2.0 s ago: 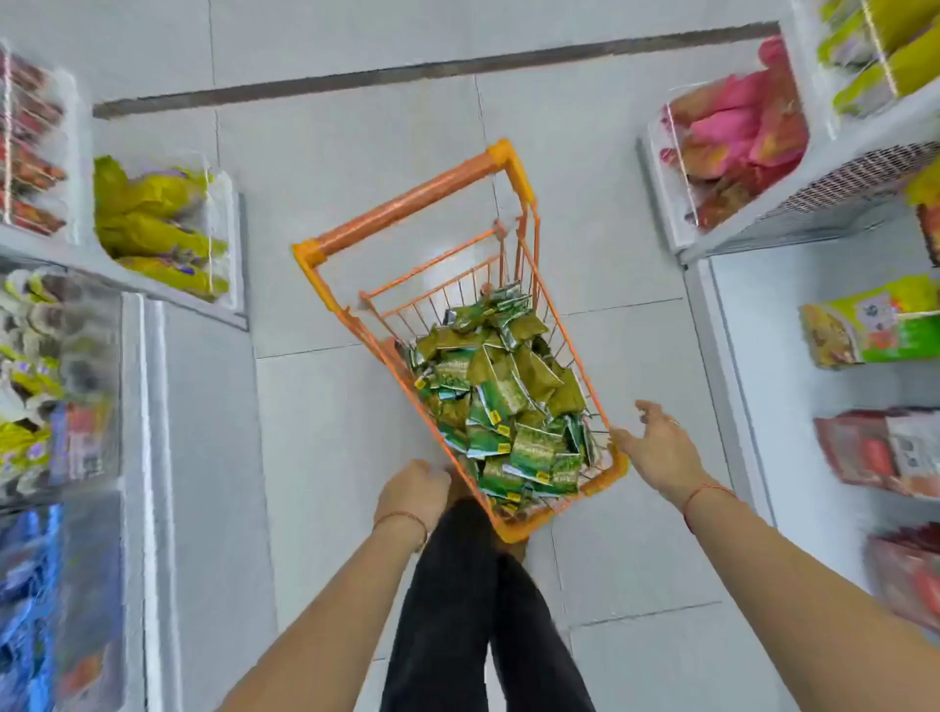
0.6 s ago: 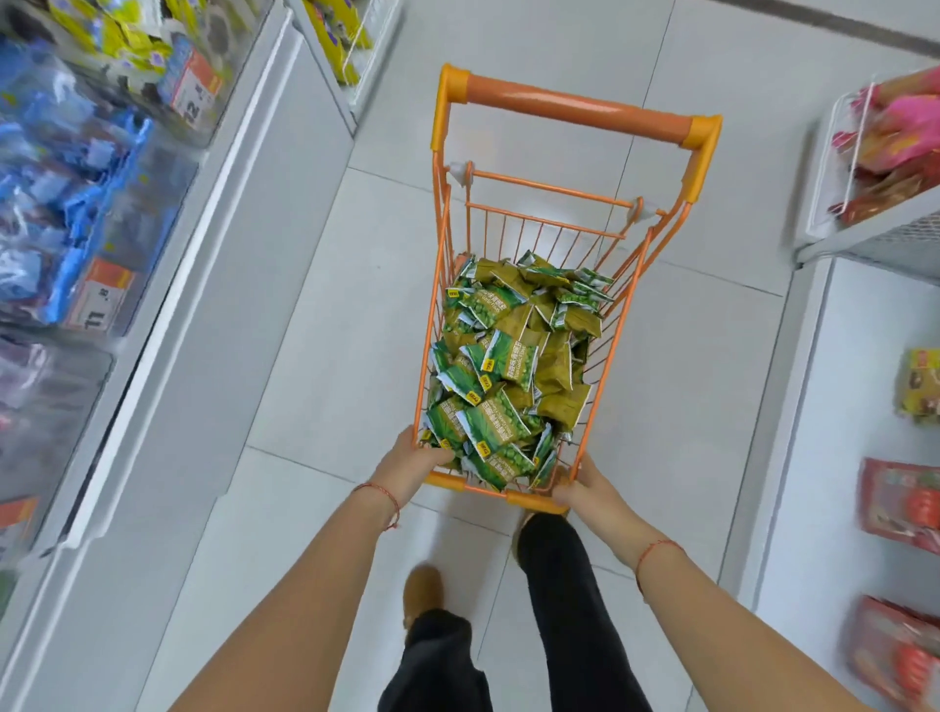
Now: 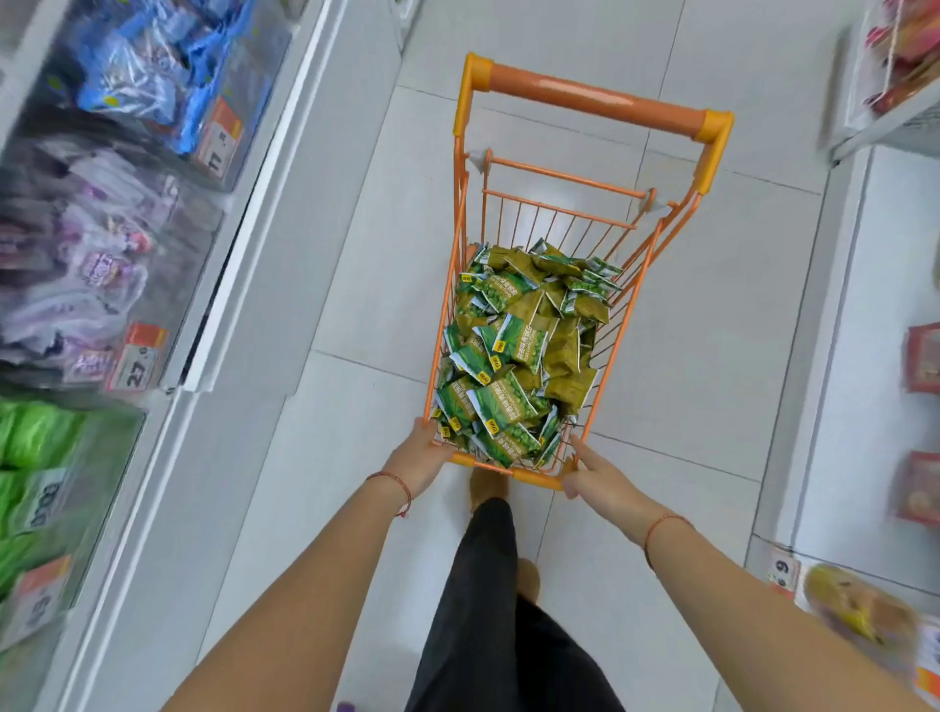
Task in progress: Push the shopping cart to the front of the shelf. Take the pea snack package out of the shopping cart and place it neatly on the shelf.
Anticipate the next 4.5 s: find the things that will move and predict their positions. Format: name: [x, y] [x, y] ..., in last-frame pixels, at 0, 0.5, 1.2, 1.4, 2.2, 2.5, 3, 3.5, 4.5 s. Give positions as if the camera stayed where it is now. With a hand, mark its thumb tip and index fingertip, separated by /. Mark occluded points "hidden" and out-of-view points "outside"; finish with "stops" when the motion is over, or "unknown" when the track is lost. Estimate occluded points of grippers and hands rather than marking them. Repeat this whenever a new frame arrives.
small orange shopping cart: [543, 294] [496, 382] [396, 473] [366, 475] [307, 531] [303, 570] [270, 607] [206, 628] [214, 671]
bunch of green pea snack packets: hidden hidden hidden hidden [184, 648] [184, 648] [184, 648] [184, 648] outside
left hand: [460, 438]/[447, 409] [370, 613]/[362, 568] outside outside outside outside outside outside outside
right hand: [565, 487]/[568, 432] [474, 664]/[482, 593] outside outside outside outside outside outside outside

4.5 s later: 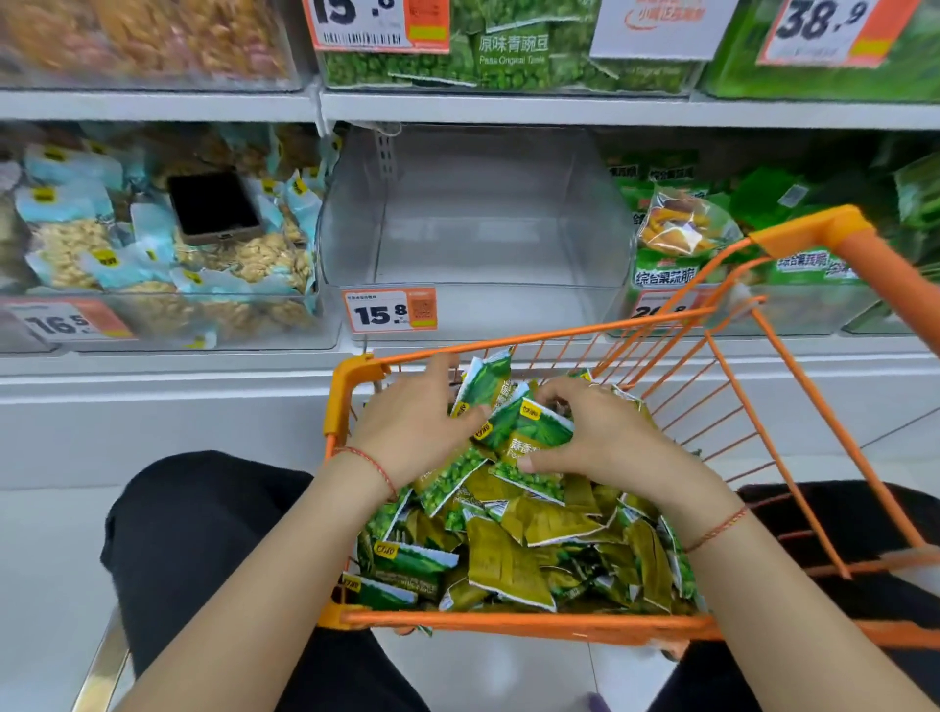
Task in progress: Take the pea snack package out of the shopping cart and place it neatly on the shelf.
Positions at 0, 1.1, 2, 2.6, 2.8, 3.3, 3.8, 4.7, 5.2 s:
bunch of green pea snack packets: [517, 423] [520, 319] [439, 272] [510, 300] [516, 293] [444, 237] [424, 243] [404, 212] [395, 210]
left hand: [492, 398]/[464, 352] [487, 240]/[511, 251] [431, 230]/[441, 227] [491, 248]/[516, 246] [504, 247]/[519, 253] [406, 198]/[423, 200] [345, 236]/[360, 232] stops
right hand: [512, 458]/[528, 392] [522, 284]/[516, 265] [525, 286]/[546, 264] [537, 260]/[514, 253] [506, 259]/[501, 246] [419, 234]/[429, 201] [392, 246]/[408, 234] [388, 226]/[404, 207] [393, 224]/[399, 217]

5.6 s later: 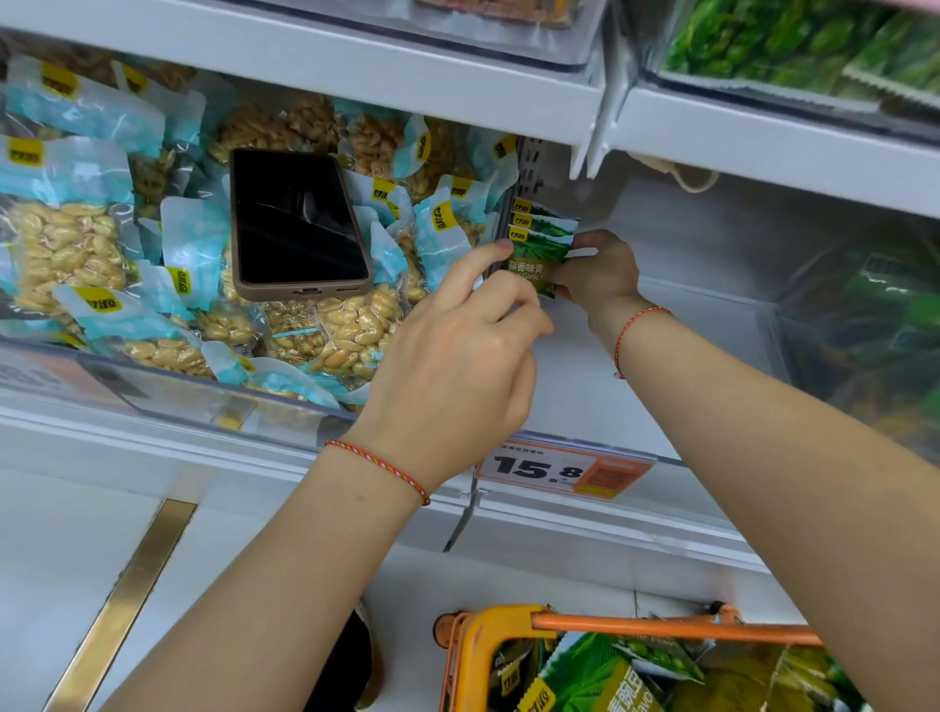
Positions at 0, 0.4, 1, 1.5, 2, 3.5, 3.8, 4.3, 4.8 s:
left hand: [509, 335]/[531, 331] [516, 335]/[540, 326] outside/[748, 684] outside outside outside outside/[918, 592] outside outside
right hand: [539, 273]/[562, 248] [605, 273]/[637, 223] outside/[826, 711] outside/[797, 613] outside outside outside outside outside

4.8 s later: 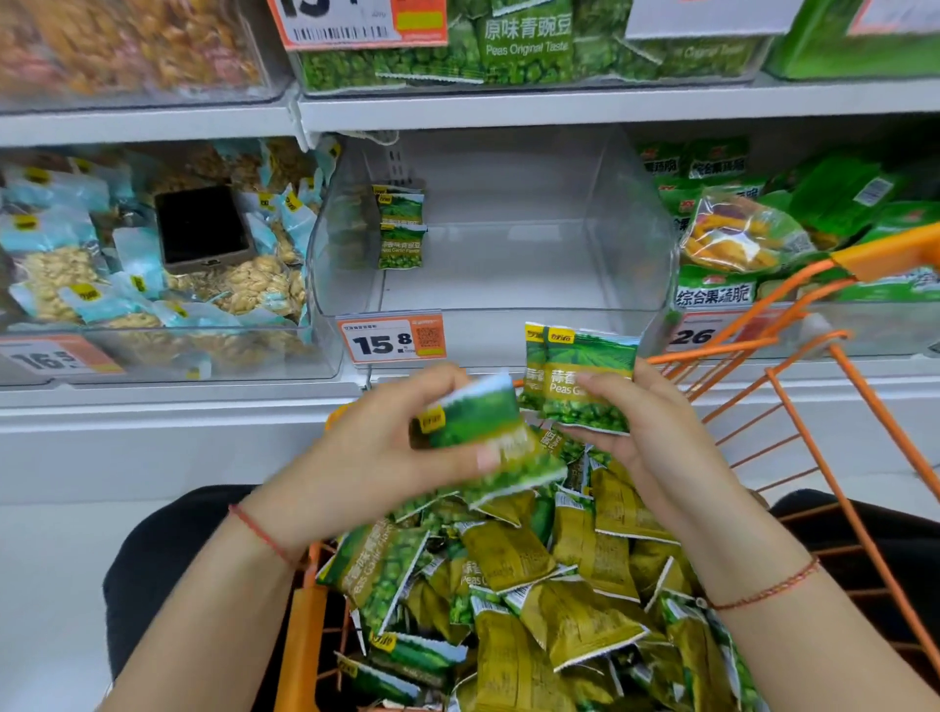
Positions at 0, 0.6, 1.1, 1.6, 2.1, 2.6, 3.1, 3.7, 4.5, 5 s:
bunch of green pea snack packets: [579, 382] [563, 352] [567, 354] [552, 332] [419, 247] [390, 240] [401, 238] [398, 243] [396, 250] [402, 245]
left hand: [509, 460]/[499, 418] [548, 338]/[516, 291] [557, 338]/[528, 284] [544, 323]/[520, 267] [373, 221]/[354, 196] [273, 223]/[289, 205] [295, 228]/[314, 215] stops
right hand: [573, 376]/[580, 359] [609, 343]/[585, 333] [591, 352]/[580, 330] [537, 357]/[548, 308] [420, 270]/[427, 232] [389, 252]/[391, 247] [401, 261]/[416, 232] [390, 247]/[406, 224] [399, 244]/[404, 234] [392, 263]/[427, 210]

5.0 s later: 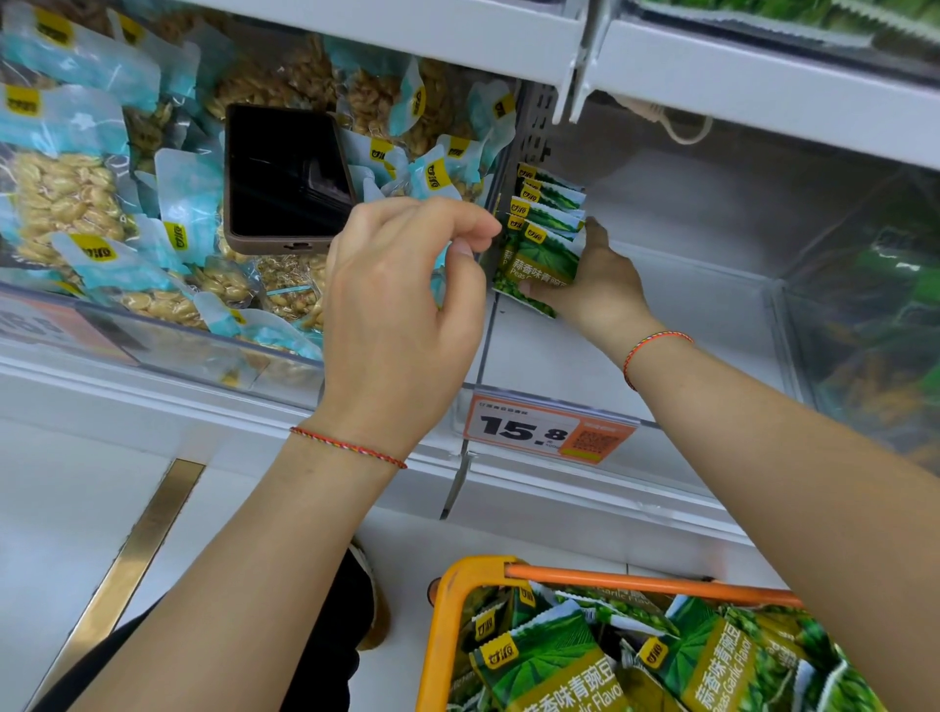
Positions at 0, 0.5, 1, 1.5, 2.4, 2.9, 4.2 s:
left hand: [457, 238]/[489, 227] [454, 237]/[487, 225] [456, 239]/[489, 225] [478, 249]/[514, 233] outside/[612, 584] [832, 567]/[873, 520] outside
right hand: [520, 279]/[581, 217] [525, 254]/[548, 241] [538, 281]/[542, 252] [590, 271]/[595, 287] outside/[627, 656] outside/[939, 557] outside

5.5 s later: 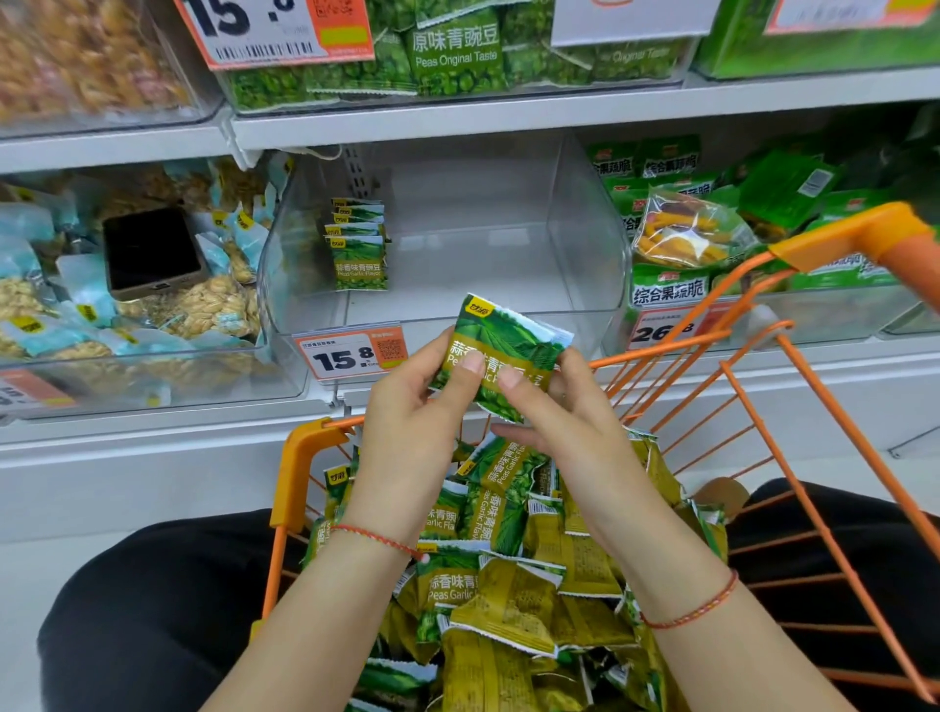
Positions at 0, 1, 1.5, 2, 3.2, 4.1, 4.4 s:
bunch of green pea snack packets: [502, 360] [386, 265] [370, 292] [360, 286] [356, 287] [332, 297] [332, 297]
left hand: [477, 350]/[495, 325] [283, 273]/[277, 241] [220, 253]/[197, 217] [228, 257]/[218, 223] [241, 264]/[242, 236] [340, 600]/[375, 497] [382, 619]/[394, 515]
right hand: [500, 372]/[502, 337] [364, 271]/[382, 258] [347, 303]/[376, 282] [349, 295]/[370, 294] [352, 312]/[378, 309] [417, 516]/[465, 503] [408, 528]/[441, 481]

